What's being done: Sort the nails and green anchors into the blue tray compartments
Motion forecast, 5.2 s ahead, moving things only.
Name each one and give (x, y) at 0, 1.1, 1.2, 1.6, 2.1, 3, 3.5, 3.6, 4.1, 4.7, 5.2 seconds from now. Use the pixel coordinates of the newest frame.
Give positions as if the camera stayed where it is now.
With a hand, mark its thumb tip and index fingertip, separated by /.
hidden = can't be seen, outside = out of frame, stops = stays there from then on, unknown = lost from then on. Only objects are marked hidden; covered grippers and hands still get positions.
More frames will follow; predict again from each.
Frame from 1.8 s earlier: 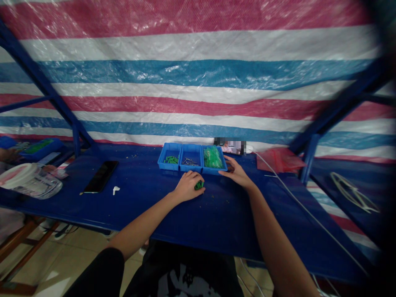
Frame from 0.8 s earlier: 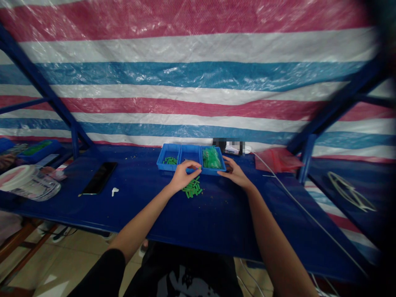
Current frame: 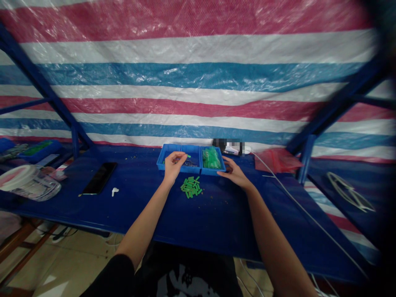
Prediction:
green plastic wall anchor: hidden hidden hidden hidden hidden (190, 162) (190, 160) (188, 159) (171, 160) hidden hidden
left hand: (187, 155)/(185, 155) (206, 189)/(209, 185) (204, 193)/(207, 189) (202, 193)/(205, 190) (203, 190)/(207, 188) (190, 160)/(187, 156) (187, 158)/(185, 154) (187, 157)/(184, 154) (171, 154)/(169, 153) (202, 181)/(204, 178) (199, 181)/(202, 179)

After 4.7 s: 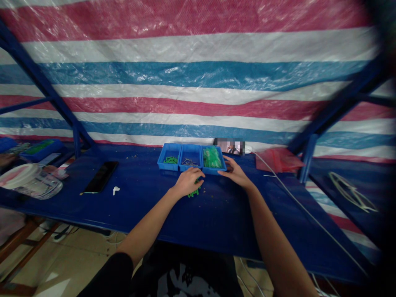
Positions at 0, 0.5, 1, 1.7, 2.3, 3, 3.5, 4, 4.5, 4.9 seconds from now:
green plastic wall anchor: hidden hidden hidden hidden hidden (200, 165) (190, 158) (173, 157) hidden hidden
left hand: (203, 180)/(205, 177) (200, 181)/(203, 178) (201, 182)/(204, 180) (200, 181)/(204, 178) (199, 180)/(203, 179) (200, 167)/(199, 163) (190, 159)/(188, 155) (172, 153)/(171, 152) (195, 173)/(197, 170) (196, 183)/(197, 181)

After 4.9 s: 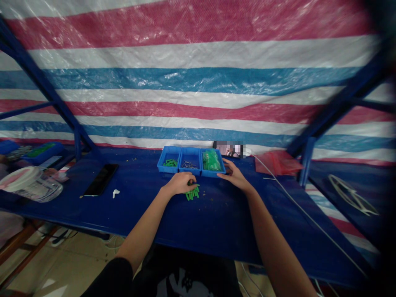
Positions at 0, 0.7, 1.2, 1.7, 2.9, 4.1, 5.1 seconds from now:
green plastic wall anchor: hidden (199, 182) (195, 167) (189, 160) hidden hidden hidden
left hand: (196, 186)/(196, 184) (197, 183)/(198, 182) (195, 170)/(194, 168) (190, 163)/(189, 162) (192, 172)/(192, 170) (198, 186)/(196, 186) (197, 186)/(198, 184)

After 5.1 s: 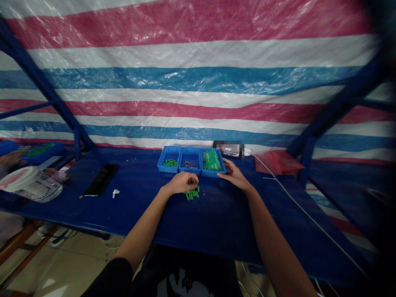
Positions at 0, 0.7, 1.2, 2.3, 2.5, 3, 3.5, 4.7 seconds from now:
left hand: (197, 186)/(198, 184) (196, 169)/(195, 167) (195, 166)/(193, 163) (191, 168)/(192, 166) (200, 178)/(200, 176) (197, 181)/(197, 179) (197, 181)/(198, 179) (198, 182)/(198, 183)

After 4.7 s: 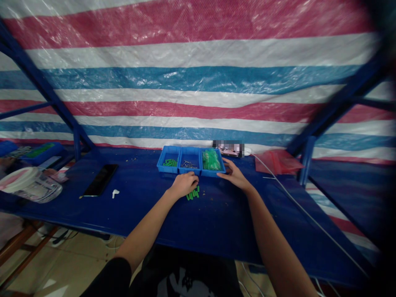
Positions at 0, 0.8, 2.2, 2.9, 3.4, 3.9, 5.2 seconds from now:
green plastic wall anchor: hidden (198, 183) (184, 156) (166, 157) (166, 157) (166, 157) hidden
left hand: (198, 182)/(198, 182) (196, 183)/(198, 181) (184, 159)/(182, 159) (188, 163)/(188, 161) (199, 187)/(198, 186) (198, 187)/(199, 186) (192, 165)/(190, 165)

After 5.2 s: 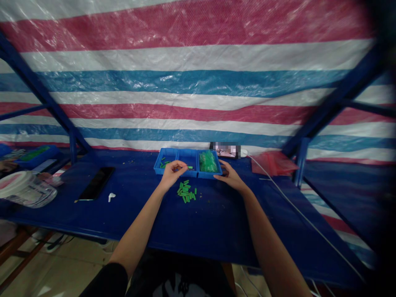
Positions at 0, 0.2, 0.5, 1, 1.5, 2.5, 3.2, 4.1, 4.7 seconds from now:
green plastic wall anchor: (189, 167) (188, 166) (179, 159) hidden hidden hidden hidden hidden hidden
green plastic wall anchor: hidden hidden hidden hidden hidden hidden (194, 183) (171, 159) hidden
left hand: (188, 167)/(186, 167) (187, 166)/(185, 166) (176, 160)/(175, 160) (175, 159)/(173, 160) (198, 190)/(199, 187) (198, 190)/(196, 189) (196, 181)/(195, 178) (169, 158)/(169, 157) (170, 161)/(169, 158)

